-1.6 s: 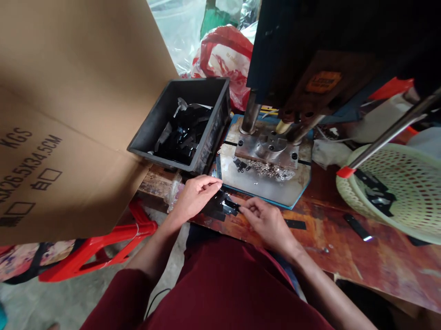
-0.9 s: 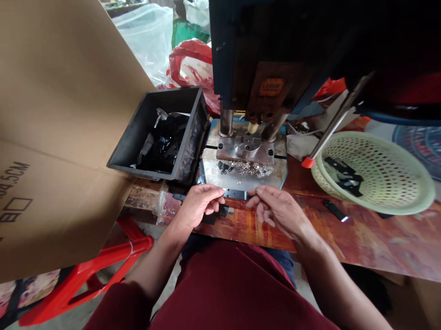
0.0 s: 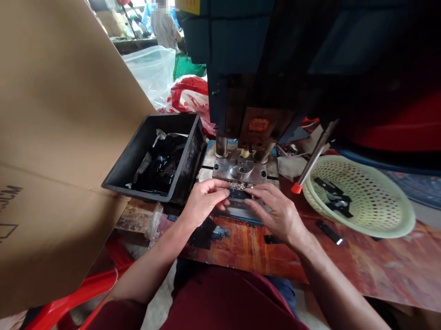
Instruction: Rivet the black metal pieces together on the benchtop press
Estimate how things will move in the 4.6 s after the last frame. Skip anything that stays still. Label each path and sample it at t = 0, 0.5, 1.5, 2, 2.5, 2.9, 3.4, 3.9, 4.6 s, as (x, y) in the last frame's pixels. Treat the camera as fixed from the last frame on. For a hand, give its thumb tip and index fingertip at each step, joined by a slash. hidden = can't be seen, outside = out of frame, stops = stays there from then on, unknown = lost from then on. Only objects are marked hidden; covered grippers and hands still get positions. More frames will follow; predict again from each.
flat black metal plate: (238, 194) (243, 163) stops
left hand: (232, 191)/(231, 187) (237, 160)/(237, 159) (235, 162)/(237, 162) (234, 161)/(239, 162) (217, 181)/(219, 178) (219, 192)/(220, 188) (224, 203)/(225, 195) (221, 213)/(224, 210) (215, 178)/(217, 183)
right hand: (249, 201)/(244, 191) (248, 166)/(247, 161) (248, 165)/(244, 165) (246, 168)/(243, 164) (269, 191)/(264, 184) (263, 208)/(258, 200) (252, 224)/(246, 216) (254, 177)/(253, 177) (246, 168)/(242, 168)

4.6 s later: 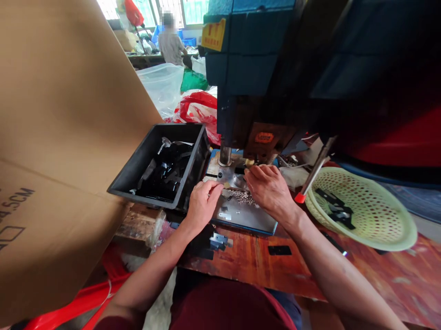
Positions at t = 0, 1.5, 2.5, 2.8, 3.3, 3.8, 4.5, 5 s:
small metal clip: (224, 187) (241, 187) (240, 170) (241, 170) hidden hidden hidden hidden
left hand: (220, 186)/(222, 191) (244, 190)/(242, 181) (240, 171)/(241, 170) (241, 171)/(244, 168) (241, 174)/(246, 172) (241, 174)/(246, 174) (228, 208)/(230, 205) (227, 217)/(225, 211)
right hand: (250, 177)/(246, 177) (250, 185)/(251, 192) (263, 184)/(261, 190) (265, 186)/(262, 191) (278, 183)/(275, 189) (278, 184)/(277, 189) (300, 186)/(292, 189) (261, 174)/(261, 174)

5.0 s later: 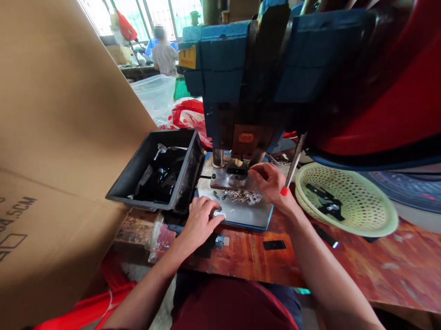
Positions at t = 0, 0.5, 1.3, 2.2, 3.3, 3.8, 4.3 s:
flat black metal plate: (238, 171) (256, 174) hidden hidden hidden hidden hidden
flat black metal plate: hidden hidden hidden (200, 253) (202, 228) (217, 206) (230, 201)
left hand: (222, 215)/(220, 210) (220, 205)/(219, 204) (220, 200)/(224, 198) (203, 259)/(208, 246) (201, 219)/(202, 218) (217, 207)/(213, 193) (226, 198)/(225, 198)
right hand: (251, 172)/(252, 172) (259, 175)/(263, 175) (237, 199)/(237, 200) (231, 225)/(233, 229) (239, 174)/(238, 176) (239, 195)/(236, 196) (242, 208)/(234, 203)

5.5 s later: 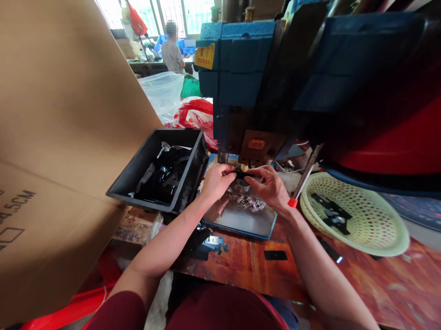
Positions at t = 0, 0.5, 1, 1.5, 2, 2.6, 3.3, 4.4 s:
left hand: (234, 173)/(236, 169) (234, 176)/(237, 173) (221, 209)/(223, 205) (219, 226)/(224, 220) (222, 224)/(228, 222) (218, 199)/(220, 195) stops
right hand: (246, 176)/(246, 173) (248, 180)/(244, 176) (265, 207)/(260, 203) (243, 217)/(239, 208) (243, 235)/(234, 230) (248, 175)/(244, 177) (244, 184)/(238, 180) (239, 183)/(241, 177)

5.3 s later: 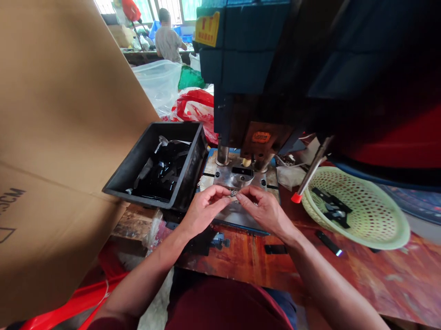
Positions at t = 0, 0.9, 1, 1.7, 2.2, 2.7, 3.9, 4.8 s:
small metal clip: (234, 194) (238, 170) (238, 170) hidden hidden hidden hidden hidden
left hand: (231, 198)/(231, 195) (239, 172)/(239, 168) (239, 172)/(239, 168) (242, 174)/(245, 171) (228, 172)/(232, 170) (213, 207)/(218, 207) (234, 236)/(239, 239) (190, 219)/(188, 222)
right hand: (237, 195)/(237, 200) (259, 190)/(255, 193) (259, 191)/(255, 193) (264, 192)/(259, 195) (298, 189)/(288, 188) (261, 175)/(260, 173) unknown

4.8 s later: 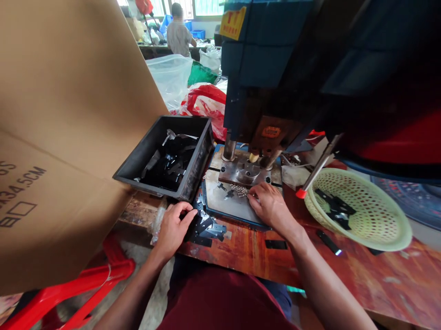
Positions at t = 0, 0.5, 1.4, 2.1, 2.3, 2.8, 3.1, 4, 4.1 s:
flat black metal plate: (189, 215) (202, 216) (218, 208) (226, 205) (227, 204) (233, 196) (241, 200) (246, 201) (272, 213)
left hand: (195, 209)/(192, 212) (204, 202)/(203, 200) (217, 202)/(214, 196) (225, 199)/(219, 197) (224, 199)/(219, 197) (228, 196)/(224, 195) (234, 199)/(232, 199) (244, 196)/(239, 200) (240, 195)/(237, 199)
right hand: (250, 195)/(250, 197) (250, 195)/(249, 196) (245, 196)/(245, 198) (255, 172)/(254, 173) (251, 166)/(251, 169) (251, 184)/(249, 186) (245, 206)/(245, 200) (254, 205)/(251, 197) (269, 213)/(266, 207)

